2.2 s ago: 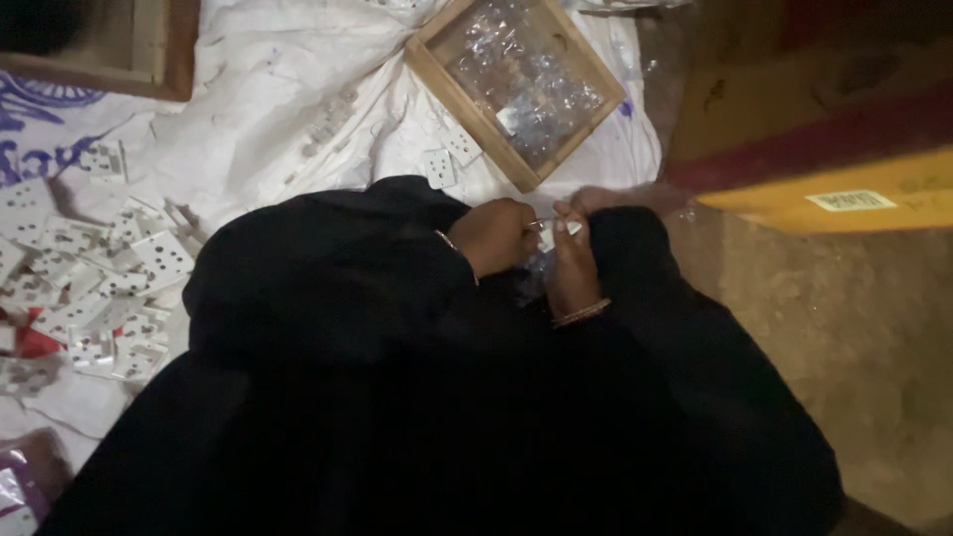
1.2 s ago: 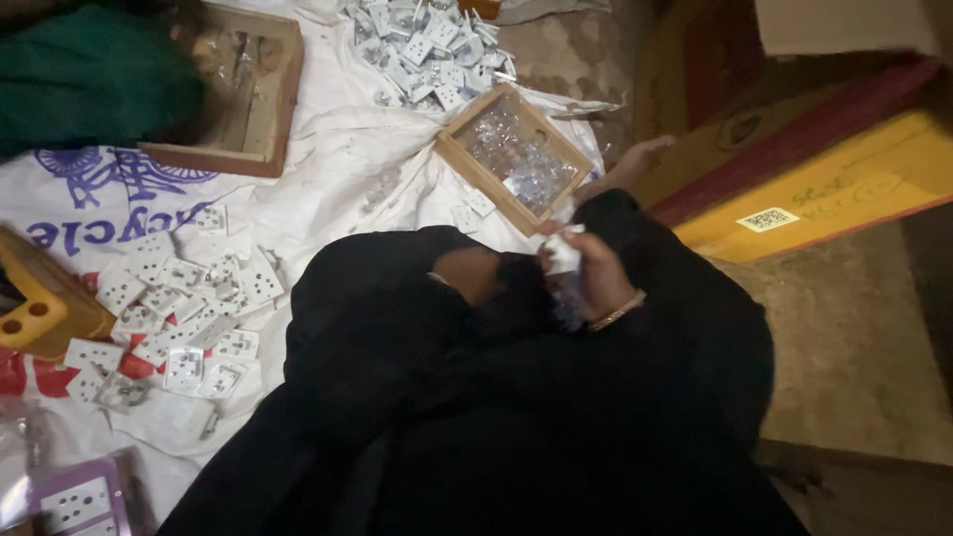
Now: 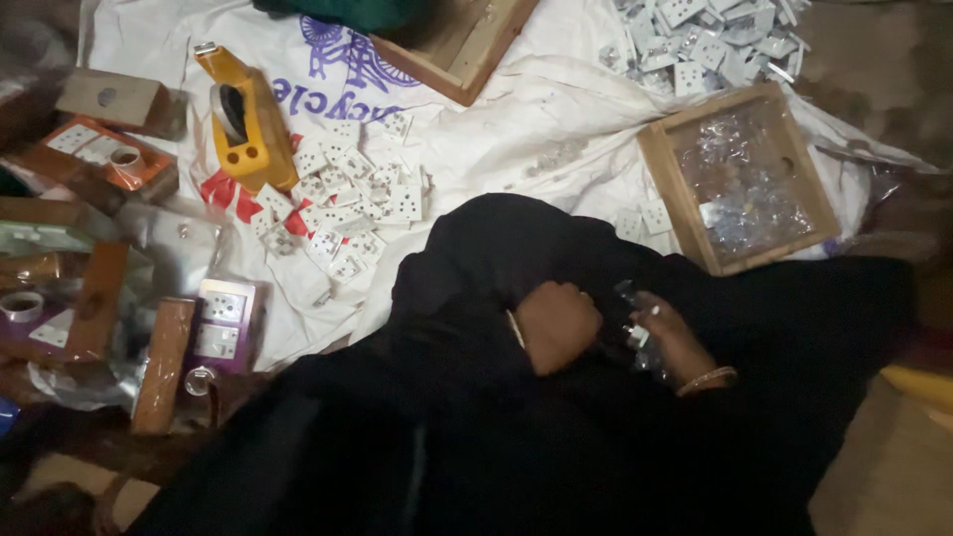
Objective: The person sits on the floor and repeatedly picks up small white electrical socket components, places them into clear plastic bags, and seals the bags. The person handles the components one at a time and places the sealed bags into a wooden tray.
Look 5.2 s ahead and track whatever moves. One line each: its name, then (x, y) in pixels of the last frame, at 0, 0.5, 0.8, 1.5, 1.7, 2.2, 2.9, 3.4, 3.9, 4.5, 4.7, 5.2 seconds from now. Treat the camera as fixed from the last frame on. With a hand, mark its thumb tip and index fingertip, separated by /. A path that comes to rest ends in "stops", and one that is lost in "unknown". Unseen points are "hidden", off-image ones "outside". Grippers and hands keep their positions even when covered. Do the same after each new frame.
white socket plate: (639, 333) (616, 358) (650, 351) (627, 318) (616, 324) (655, 301) hidden hidden hidden hidden hidden hidden
bunch of clear plastic wrappers: (645, 351) (602, 331) (637, 326) (640, 334) (636, 303) (645, 340) (662, 331) (700, 347) (804, 227) (728, 180) hidden hidden
left hand: (583, 328)/(580, 324) (549, 180)/(542, 177) (620, 206)/(618, 175) (656, 292)/(649, 285) (649, 280)/(638, 276) (657, 290)/(657, 265) (516, 181)/(493, 151) (604, 193)/(591, 172) (662, 267)/(650, 255) (654, 282)/(644, 272) (652, 280)/(638, 276) (649, 302)/(631, 292)
right hand: (639, 316)/(632, 301) (610, 361)/(591, 341) (649, 342)/(629, 306) (616, 339)/(617, 309) (616, 340)/(620, 308) (647, 310)/(639, 304) (682, 319)/(681, 313) (718, 292)/(725, 287) outside outside outside outside

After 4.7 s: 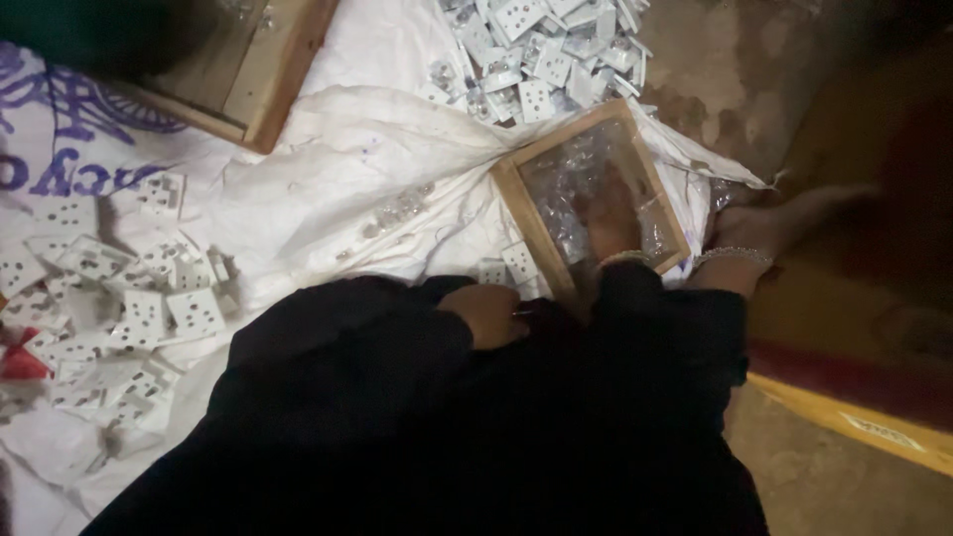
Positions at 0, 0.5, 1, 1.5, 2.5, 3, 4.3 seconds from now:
white socket plate: (520, 262) (520, 262) (520, 262) (535, 272) (541, 359) (523, 357) (529, 349)
thin metal hand tool: (523, 313) hidden hidden hidden (542, 361) hidden (532, 365)
clear plastic wrapper: hidden hidden hidden (535, 271) (544, 363) (526, 361) (532, 353)
left hand: (522, 333)/(508, 322) (522, 355)/(504, 338) (506, 388)/(490, 363) (516, 382)/(488, 354) (540, 406)/(522, 355) (531, 416)/(496, 376) (543, 414)/(512, 365)
right hand: (888, 186)/(863, 169) (779, 168)/(882, 186) (832, 187)/(854, 188) (592, 242)/(613, 211) (572, 336)/(546, 329) (549, 331)/(528, 332) (561, 328)/(530, 339)

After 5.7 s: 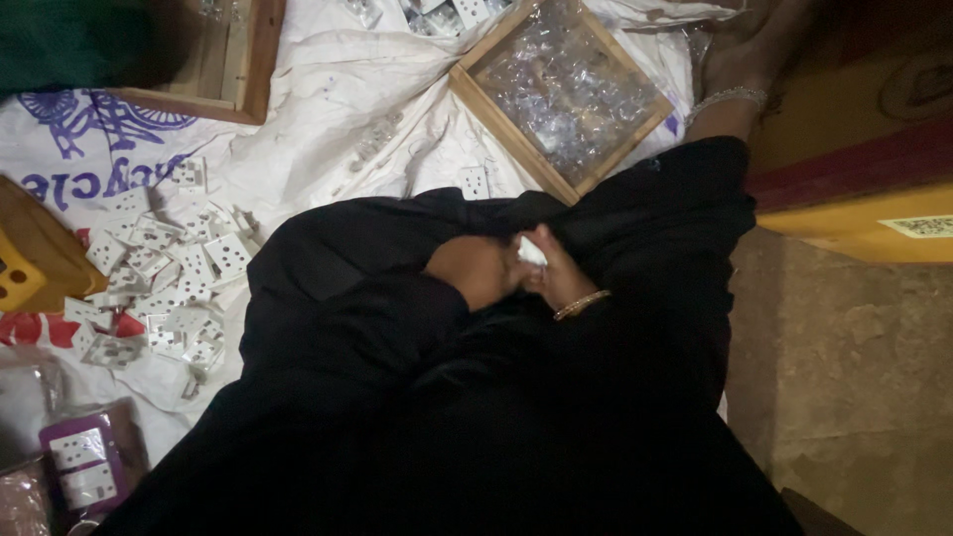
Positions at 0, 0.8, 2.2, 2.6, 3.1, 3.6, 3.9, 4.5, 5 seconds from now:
white socket plate: (532, 252) (543, 244) (530, 241) (527, 251) (517, 228) (518, 230) (520, 236) (524, 238) (515, 267)
thin metal hand tool: hidden hidden hidden hidden hidden (480, 206) (491, 208) (507, 211) (514, 229)
clear plastic wrapper: (532, 253) (540, 251) (531, 230) (526, 237) (519, 230) (518, 230) (520, 232) (516, 225) (517, 249)
left hand: (532, 273)/(503, 275) (534, 276)/(515, 253) (522, 240)/(520, 225) (519, 241)/(514, 232) (475, 202)/(478, 198) (509, 221)/(497, 218) (510, 221)/(502, 224) (503, 227)/(498, 226) (514, 244)/(518, 221)
right hand: (539, 228)/(516, 254) (565, 212)/(533, 244) (538, 225)/(525, 220) (527, 233)/(525, 217) (521, 234)/(518, 216) (515, 244)/(520, 219) (515, 245)/(522, 219) (530, 230)/(519, 218) (520, 237)/(509, 233)

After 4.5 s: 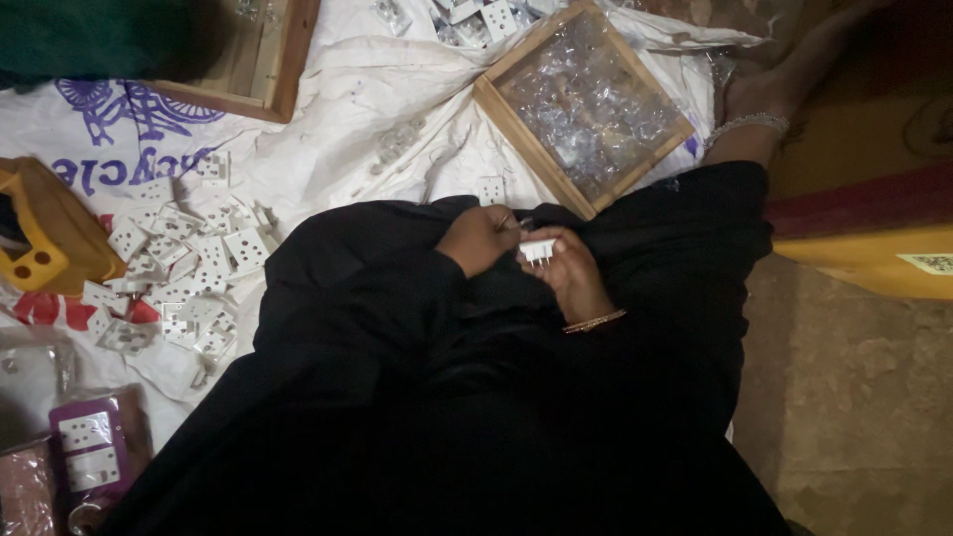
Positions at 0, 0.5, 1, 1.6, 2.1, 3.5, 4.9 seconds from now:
white socket plate: (538, 250) (528, 278) (550, 267) (545, 241) hidden hidden hidden
white socket plate: (491, 191) (491, 191) (491, 191) (491, 191) (491, 191) (518, 205) (522, 278)
thin metal hand tool: (523, 222) (529, 241) hidden hidden hidden hidden hidden
clear plastic wrapper: (530, 237) (530, 260) (549, 225) (571, 212) (528, 265) (555, 249) (534, 318)
clear plastic wrapper: hidden hidden hidden hidden (493, 190) (517, 205) (518, 272)
left hand: (518, 238)/(512, 236) (528, 255)/(534, 233) (538, 268)/(544, 252) (525, 236)/(528, 226) (224, 177)/(203, 181) (517, 195)/(510, 193) (498, 291)/(504, 279)
right hand: (544, 242)/(534, 230) (534, 248)/(522, 244) (557, 237)/(544, 229) (565, 236)/(562, 213) (544, 247)/(549, 249) (524, 251)/(544, 210) (543, 270)/(520, 253)

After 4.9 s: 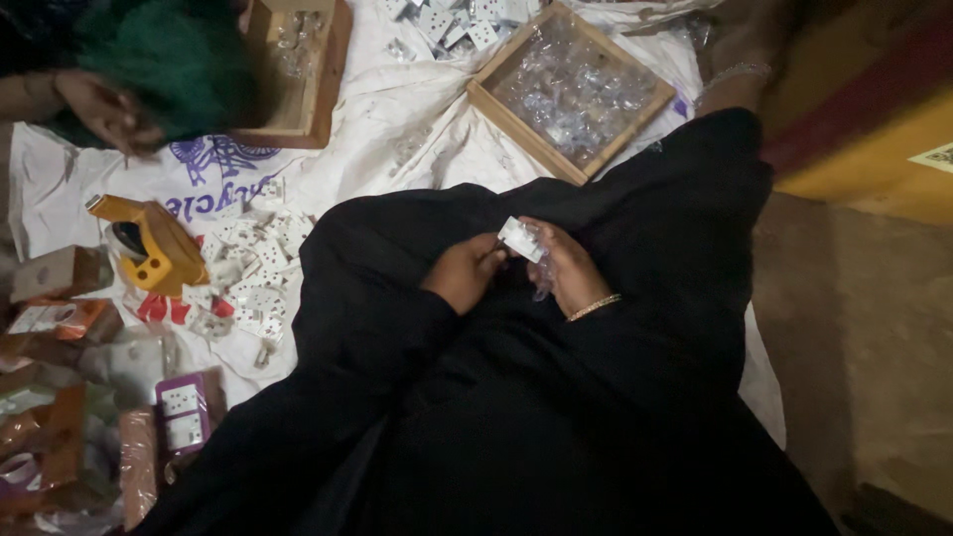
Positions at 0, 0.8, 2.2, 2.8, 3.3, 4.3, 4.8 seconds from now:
white socket plate: (521, 240) (532, 251) (541, 261) (539, 250) (543, 262) (539, 254) (535, 255)
clear plastic wrapper: (521, 240) (532, 251) (539, 259) (539, 252) (544, 263) (540, 255) (534, 256)
left hand: (502, 255)/(508, 246) (528, 286)/(495, 254) (544, 287)/(524, 291) (541, 266)/(518, 300) (547, 301)/(512, 264) (548, 280)/(515, 287) (539, 262)/(514, 270)
right hand: (542, 232)/(523, 224) (539, 242)/(532, 228) (547, 235)/(538, 239) (549, 227)/(536, 232) (550, 230)/(537, 252) (546, 226)/(533, 245) (552, 235)/(526, 250)

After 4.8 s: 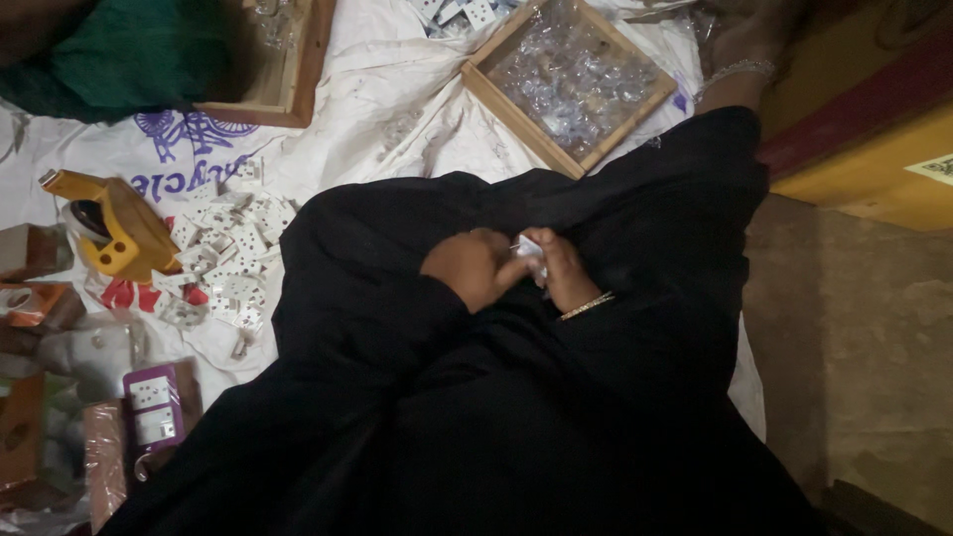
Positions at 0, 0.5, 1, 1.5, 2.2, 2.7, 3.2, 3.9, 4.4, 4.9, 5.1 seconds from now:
white socket plate: (529, 252) (530, 265) (543, 251) (554, 248) (534, 265) (523, 251) (520, 254) (515, 261) (511, 255) (518, 230) (488, 195)
thin metal hand tool: hidden hidden hidden hidden hidden hidden hidden (497, 209) (495, 212) (465, 185) (452, 173)
clear plastic wrapper: (527, 252) (530, 265) (542, 254) (552, 249) (534, 265) (521, 249) (515, 250) (513, 242) (515, 243) (513, 257) (526, 263)
left hand: (534, 260)/(507, 266) (534, 273)/(514, 278) (529, 287)/(517, 293) (520, 268)/(502, 248) (451, 182)/(443, 179) (489, 201)/(479, 181) (507, 237)/(510, 230) (509, 225)/(500, 240) (507, 224)/(502, 237) (500, 208)/(500, 217) (470, 179)/(477, 194)
right hand: (546, 230)/(517, 243) (542, 228)/(513, 257) (570, 212)/(529, 247) (580, 208)/(540, 238) (526, 232)/(520, 255) (499, 274)/(508, 240) (507, 281)/(503, 249) (519, 274)/(500, 257) (525, 263)/(509, 233) (519, 252)/(517, 257) (521, 244)/(525, 265)

